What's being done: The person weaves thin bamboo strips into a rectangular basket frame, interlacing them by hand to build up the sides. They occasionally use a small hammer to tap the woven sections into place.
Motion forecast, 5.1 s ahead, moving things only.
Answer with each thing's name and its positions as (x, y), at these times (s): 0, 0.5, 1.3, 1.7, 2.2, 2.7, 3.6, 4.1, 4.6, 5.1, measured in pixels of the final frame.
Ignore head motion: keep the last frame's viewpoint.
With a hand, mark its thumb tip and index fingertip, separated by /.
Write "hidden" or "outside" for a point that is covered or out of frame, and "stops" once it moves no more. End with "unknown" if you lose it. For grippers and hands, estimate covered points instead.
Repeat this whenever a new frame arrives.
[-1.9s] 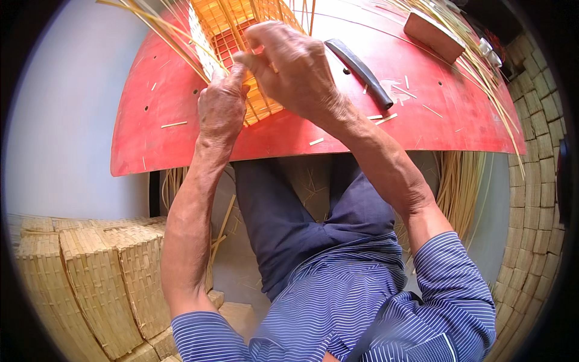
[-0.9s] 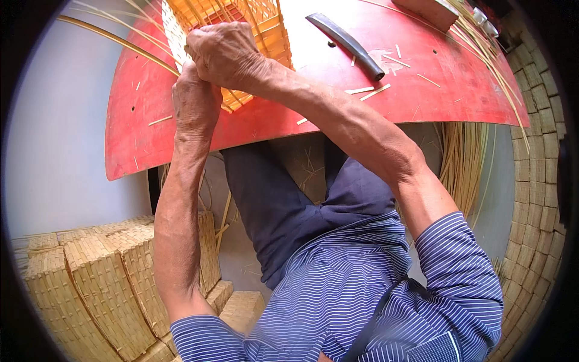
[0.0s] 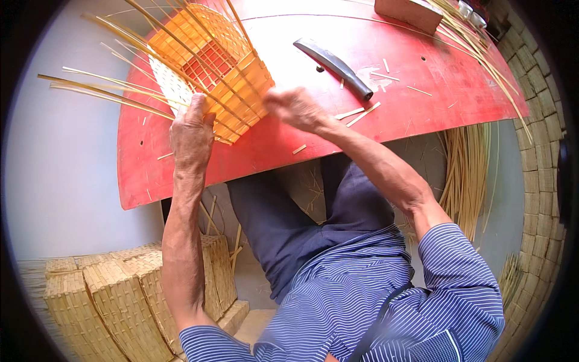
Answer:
rectangular woven bamboo basket: (211, 72) (199, 81) (182, 73) (183, 81) (188, 77) (200, 77) (173, 77) stops
thin flexible bamboo weaving strip: hidden hidden hidden (196, 51) (184, 96) (170, 129) (128, 112) (135, 117) (148, 97) (152, 110)
left hand: (209, 110)/(201, 95) (176, 126)/(165, 111) (174, 68)/(188, 60) (202, 68)/(203, 53) (189, 91)/(193, 89) (179, 116)/(184, 116) (126, 114)/(111, 108) (131, 120)/(122, 122) (108, 105)/(154, 74) (146, 111)/(147, 104)
right hand: (265, 106)/(265, 104) (246, 62)/(251, 54) (225, 66)/(230, 62) (234, 67)/(227, 62) (233, 70)/(230, 65) (213, 93)/(210, 84) (190, 100)/(195, 94) (192, 98)/(198, 92) (192, 92)/(194, 85) (193, 90)/(187, 83)

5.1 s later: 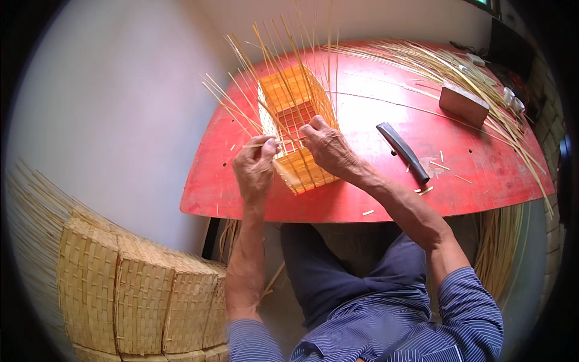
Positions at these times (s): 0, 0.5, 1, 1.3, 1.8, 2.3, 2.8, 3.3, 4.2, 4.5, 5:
thin flexible bamboo weaving strip: (273, 142) (276, 161) (275, 162) (275, 164) hidden hidden hidden (270, 144) (293, 123) (284, 117) (273, 142)
left hand: (273, 140)/(274, 136) (265, 163)/(265, 160) (267, 164)/(269, 161) (266, 165)/(269, 161) (275, 174)/(276, 168) (279, 180)/(275, 184) (287, 150)/(270, 130) (278, 138)/(276, 134) (307, 127)/(294, 106) (267, 105)/(291, 101) (267, 138)/(271, 139)
right hand: (306, 141)/(305, 134) (312, 144)/(317, 145) (286, 161)/(289, 156) (279, 161)/(285, 162) (277, 163)/(286, 165) (278, 164)/(281, 163) (341, 135)/(343, 127) (322, 131)/(328, 128) (326, 135)/(328, 135) (328, 136)/(326, 133) (334, 138)/(330, 135)

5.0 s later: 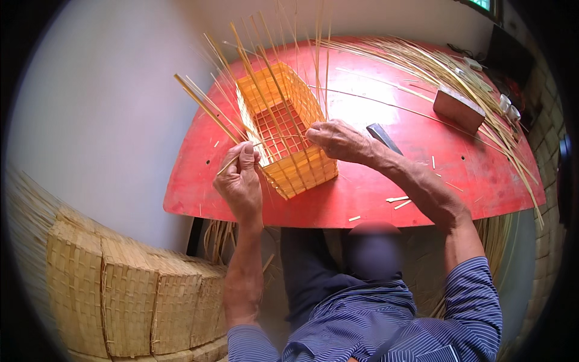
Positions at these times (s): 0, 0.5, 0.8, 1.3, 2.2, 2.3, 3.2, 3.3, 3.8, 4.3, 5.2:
thin flexible bamboo weaving strip: (255, 145) (259, 163) (263, 162) (249, 160) (242, 151) stops
flat bamboo stake piece: (261, 95) (261, 95) (261, 95) (283, 188) (415, 167) (435, 170) hidden hidden hidden hidden hidden
left hand: (248, 144)/(253, 144) (245, 164)/(249, 169) (251, 164)/(257, 165) (245, 159)/(250, 159) (242, 186)/(243, 189) (261, 194)/(262, 200) (335, 205)/(339, 188) (342, 201)/(345, 183) (331, 198)/(335, 192) (290, 302)/(286, 302) (282, 297)/(281, 297)
right hand: (321, 142)/(316, 139) (321, 148)/(315, 148) (323, 142)/(319, 142) (278, 150)/(278, 149) (411, 163)/(414, 166) (440, 178)/(440, 178) (415, 315)/(413, 313) (416, 316)/(414, 314) (430, 313)/(428, 313) (366, 207)/(366, 201) (349, 200)/(351, 198)

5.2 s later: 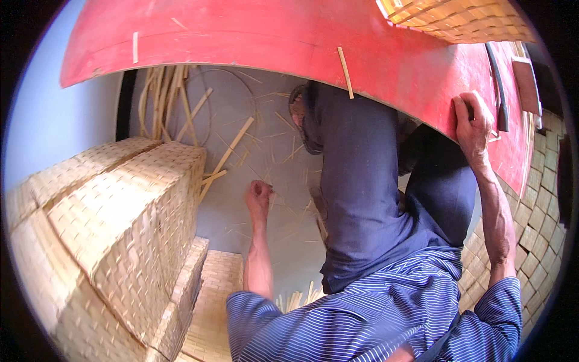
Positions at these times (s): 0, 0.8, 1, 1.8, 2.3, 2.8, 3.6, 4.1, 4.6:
rectangular woven bamboo basket: (457, 18) (457, 18) (457, 18) hidden hidden outside outside stops
straight bamboo stake strip: (270, 192) (304, 201) (408, 139) hidden hidden hidden hidden hidden hidden
left hand: (267, 187)/(266, 186) (383, 228)/(377, 222) (430, 187)/(428, 182) unknown
right hand: (457, 98)/(461, 99) (407, 235)/(399, 219) (433, 199)/(429, 192) unknown

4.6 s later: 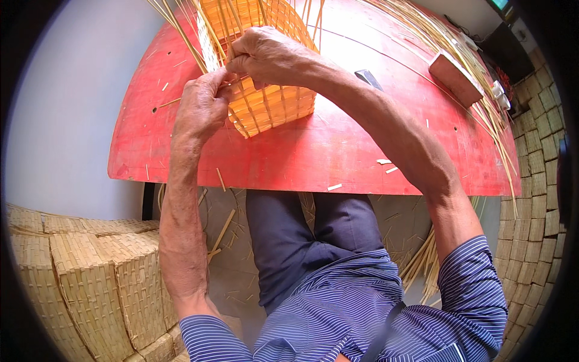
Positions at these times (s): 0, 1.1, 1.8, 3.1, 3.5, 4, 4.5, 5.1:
rectangular woven bamboo basket: (260, 59) (255, 54) (252, 47) (255, 57) (258, 63) (259, 62) (256, 72) (257, 68)
straight bamboo stake strip: (213, 32) (202, 12) (200, 7) hidden hidden hidden hidden hidden
left hand: (228, 87)/(233, 81) (233, 91)/(234, 83) (232, 95)/(231, 83) (234, 102)/(226, 86) (233, 100)/(225, 82) stops
right hand: (231, 68)/(238, 73) (235, 64)/(244, 66) (235, 65)/(243, 68) (234, 63)/(245, 63) (237, 62)/(242, 61) (235, 61)/(245, 61) (233, 69)/(232, 65) (225, 89)/(231, 73)

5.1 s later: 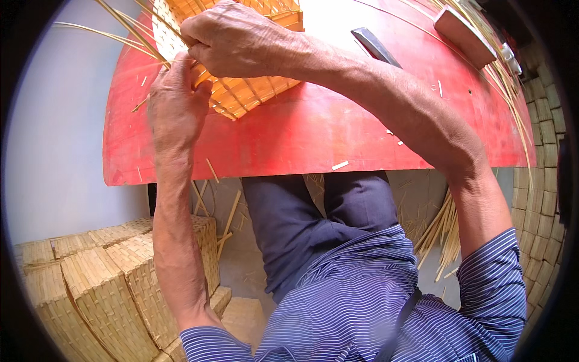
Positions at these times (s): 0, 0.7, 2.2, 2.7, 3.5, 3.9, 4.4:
rectangular woven bamboo basket: (231, 41) (221, 23) (221, 18) (224, 14) (210, 30) (212, 28) (202, 33)
thin flexible bamboo weaving strip: (140, 105) (141, 112) (173, 84) (209, 110) (116, 110) (152, 158) (171, 60)
left hand: (205, 81)/(196, 59) (208, 88)/(199, 67) (169, 82)/(175, 74) (212, 132)/(210, 124) (134, 78)/(119, 94) (154, 129)/(146, 105) (128, 45)/(161, 19)
right hand: (192, 73)/(197, 53) (193, 57)/(204, 47) (192, 81)/(198, 84) (195, 80)/(201, 78) (222, 68)/(237, 65) (218, 68)/(238, 67) (233, 68)/(242, 67)

